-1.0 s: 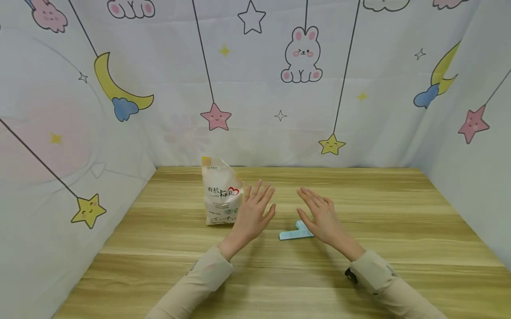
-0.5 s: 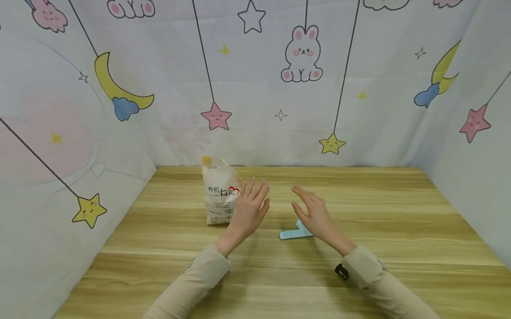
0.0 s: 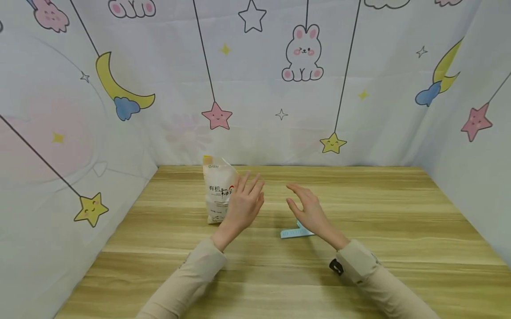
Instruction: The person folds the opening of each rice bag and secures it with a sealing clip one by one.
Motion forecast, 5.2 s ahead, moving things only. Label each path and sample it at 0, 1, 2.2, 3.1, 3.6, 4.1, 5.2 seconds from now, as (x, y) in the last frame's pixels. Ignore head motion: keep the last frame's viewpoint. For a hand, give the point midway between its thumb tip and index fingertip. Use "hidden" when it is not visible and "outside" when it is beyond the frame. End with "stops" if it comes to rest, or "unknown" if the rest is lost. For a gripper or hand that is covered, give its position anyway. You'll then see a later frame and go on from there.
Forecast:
left hand: (258, 187) (244, 175) (230, 164) (229, 160) (229, 161) (230, 167) (230, 170)
right hand: (282, 192) (272, 188) (252, 182) (242, 176) (237, 172) (236, 171) (233, 174)

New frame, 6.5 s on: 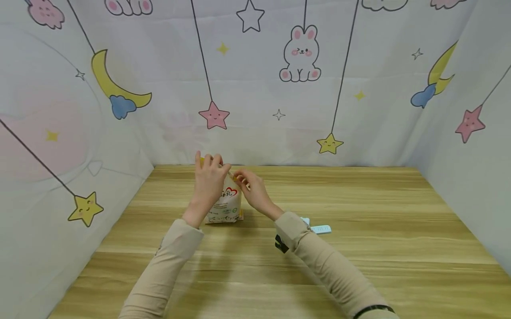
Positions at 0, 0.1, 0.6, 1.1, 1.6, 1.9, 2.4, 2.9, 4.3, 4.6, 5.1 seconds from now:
light blue sealing clip: (313, 228) (313, 228) (313, 228) (313, 228) (313, 228) (313, 228) (313, 228) (313, 228) (313, 228) (313, 228) (296, 225)
right hand: (231, 178) (231, 178) (232, 179) (232, 179) (233, 180) (237, 180) (245, 184) (254, 194) (289, 220) (293, 222) (292, 225)

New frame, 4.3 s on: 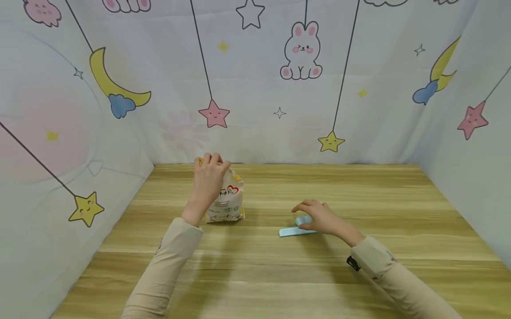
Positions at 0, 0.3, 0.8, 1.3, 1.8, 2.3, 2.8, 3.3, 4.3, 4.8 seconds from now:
light blue sealing clip: (303, 227) (303, 227) (302, 227) (302, 227) (302, 226) (301, 227) (302, 227) (300, 220) (291, 207) (283, 199)
right hand: (291, 219) (294, 221) (294, 223) (295, 225) (295, 224) (295, 222) (294, 219) (293, 216) (287, 205) (280, 195)

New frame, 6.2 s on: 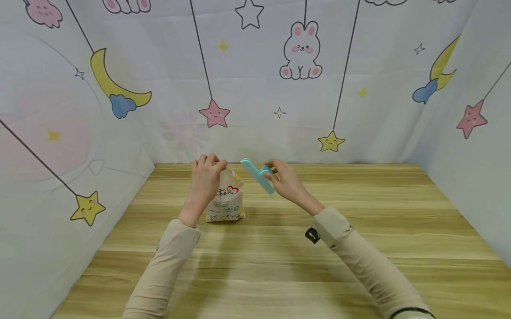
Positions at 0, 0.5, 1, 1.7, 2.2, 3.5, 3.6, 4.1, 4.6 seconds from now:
light blue sealing clip: (259, 175) (253, 168) (245, 170) (240, 171) (239, 170) (234, 168) stops
right hand: (260, 170) (254, 164) (247, 167) (244, 168) (243, 166) (237, 164) stops

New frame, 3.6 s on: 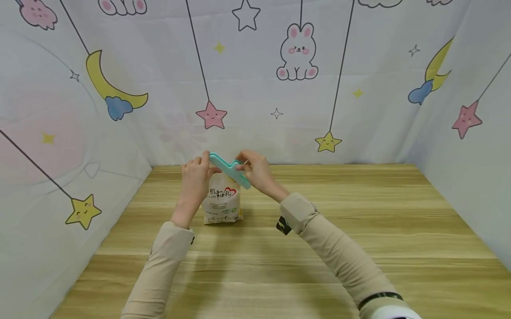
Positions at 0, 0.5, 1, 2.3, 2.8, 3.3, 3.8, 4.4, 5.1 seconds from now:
left hand: (212, 162) (212, 161) (212, 160) (214, 156) (215, 156) (218, 156) (223, 155) (227, 160) (225, 163)
right hand: (233, 165) (233, 165) (232, 165) (232, 163) (232, 162) (232, 161) (236, 162) (237, 174) (237, 179)

